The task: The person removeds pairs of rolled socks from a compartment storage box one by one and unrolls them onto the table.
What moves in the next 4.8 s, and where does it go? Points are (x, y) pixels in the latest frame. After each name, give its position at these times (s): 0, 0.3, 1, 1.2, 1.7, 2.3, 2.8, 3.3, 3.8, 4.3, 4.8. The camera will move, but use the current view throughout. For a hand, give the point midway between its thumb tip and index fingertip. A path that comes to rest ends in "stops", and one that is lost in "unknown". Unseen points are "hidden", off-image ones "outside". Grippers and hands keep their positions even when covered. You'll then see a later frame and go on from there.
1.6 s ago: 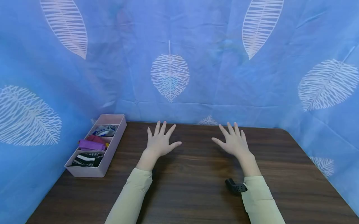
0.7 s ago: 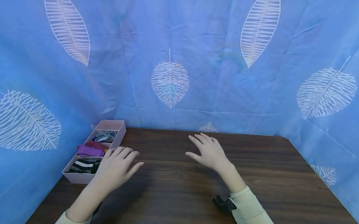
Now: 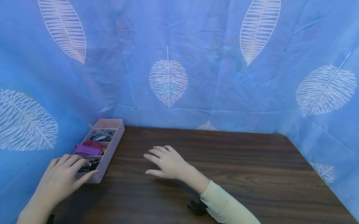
black and white striped sock: (91, 164) (91, 164) (91, 164) (91, 164) (91, 164) (82, 166) (81, 164) (75, 161) (85, 155) (99, 158) (125, 162)
left hand: (96, 171) (90, 174) (84, 177) (84, 176) (84, 175) (84, 175) (83, 175) (80, 174) (78, 174) (80, 173) (77, 174)
right hand: (149, 164) (130, 167) (101, 163) (97, 164) (95, 167) (96, 169) (95, 166) (92, 159) (104, 151) (119, 153) (143, 157)

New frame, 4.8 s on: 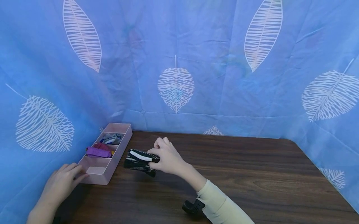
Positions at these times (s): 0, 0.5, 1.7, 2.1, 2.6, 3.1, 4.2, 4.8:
black and white striped sock: (140, 161) (165, 167) (203, 170) (207, 167) (209, 167) (208, 170) (208, 171) (204, 178)
left hand: (90, 175) (91, 174) (94, 176) (94, 175) (103, 168) (139, 154) (206, 183) (206, 200)
right hand: (152, 159) (177, 165) (215, 167) (217, 163) (220, 164) (220, 162) (215, 163) (210, 172)

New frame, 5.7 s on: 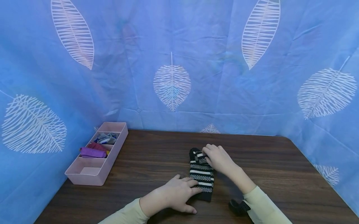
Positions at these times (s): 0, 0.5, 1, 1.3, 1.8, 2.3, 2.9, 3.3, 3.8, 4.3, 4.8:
black and white striped sock: (201, 173) (201, 171) (202, 169) (202, 168) (202, 167) (202, 166) (202, 165) (202, 164) (201, 164) (199, 163) (197, 155)
right hand: (208, 158) (205, 154) (208, 146) (207, 148) (212, 141) (209, 139) (212, 136) (213, 134) (211, 136) (209, 143) (223, 147)

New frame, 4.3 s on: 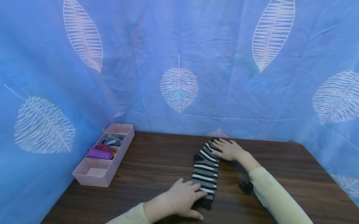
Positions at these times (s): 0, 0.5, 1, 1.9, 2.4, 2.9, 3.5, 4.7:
black and white striped sock: (206, 169) (204, 160) (212, 157) (225, 166) (234, 169) (253, 171) (278, 176) (310, 180)
left hand: (210, 206) (195, 186) (193, 168) (210, 150) (223, 152) (241, 154) (267, 157) (301, 161)
right hand: (217, 148) (231, 153) (245, 169) (246, 200) (252, 211) (270, 214) (291, 213) (323, 218)

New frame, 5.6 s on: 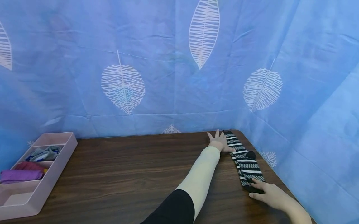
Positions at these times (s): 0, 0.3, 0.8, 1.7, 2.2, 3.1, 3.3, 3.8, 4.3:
black and white striped sock: (245, 159) (246, 158) (245, 155) (222, 150) (219, 160) (221, 163) stops
left hand: (235, 142) (238, 140) (240, 136) (220, 132) (214, 143) (215, 147) (215, 145) (204, 143) (182, 157)
right hand: (253, 188) (256, 184) (259, 181) (236, 186) (228, 195) (222, 198) (224, 189) (230, 177) (222, 175)

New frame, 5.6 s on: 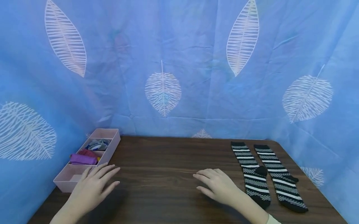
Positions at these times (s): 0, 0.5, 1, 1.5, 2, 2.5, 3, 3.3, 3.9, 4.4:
left hand: (124, 176) (104, 172) (91, 181) stops
right hand: (200, 181) (174, 174) (153, 182) (136, 179) (117, 168) (105, 158) (97, 157) (96, 160) (97, 160) (99, 162)

